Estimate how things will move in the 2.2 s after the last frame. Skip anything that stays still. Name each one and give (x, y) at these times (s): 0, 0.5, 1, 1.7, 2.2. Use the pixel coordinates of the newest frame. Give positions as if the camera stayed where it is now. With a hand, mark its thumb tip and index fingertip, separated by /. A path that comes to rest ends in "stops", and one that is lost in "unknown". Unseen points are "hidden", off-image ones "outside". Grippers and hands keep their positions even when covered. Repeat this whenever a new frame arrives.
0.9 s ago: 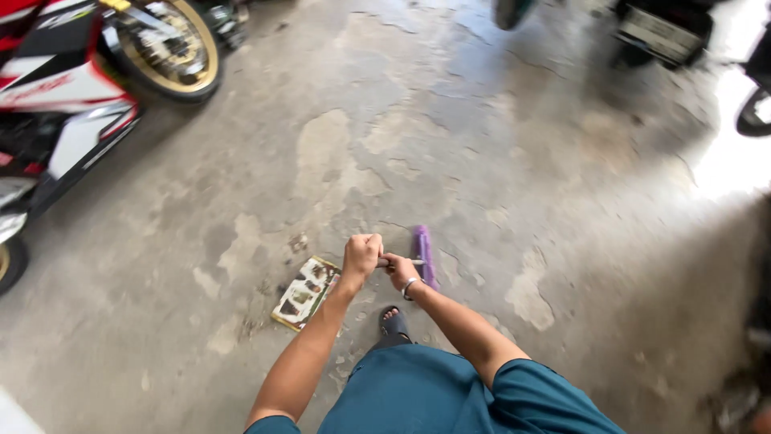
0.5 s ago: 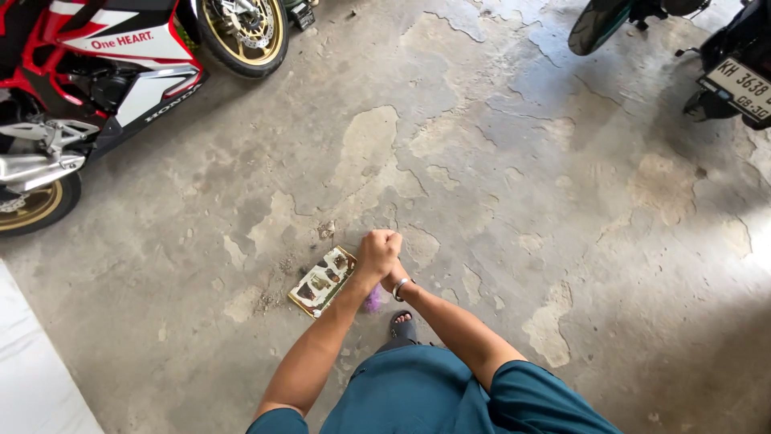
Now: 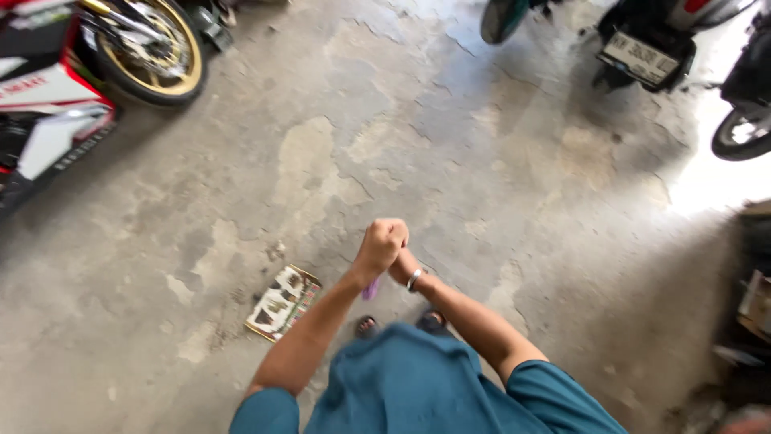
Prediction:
purple broom: (375, 280) (531, 216) (538, 165) (505, 108) outside
left hand: (401, 226)/(401, 241) (545, 222)/(538, 232) (529, 143)/(529, 157) (473, 32)/(473, 41) outside
right hand: (383, 256)/(376, 254) (503, 240)/(500, 239) (507, 183)/(506, 180) (468, 102)/(471, 100) outside

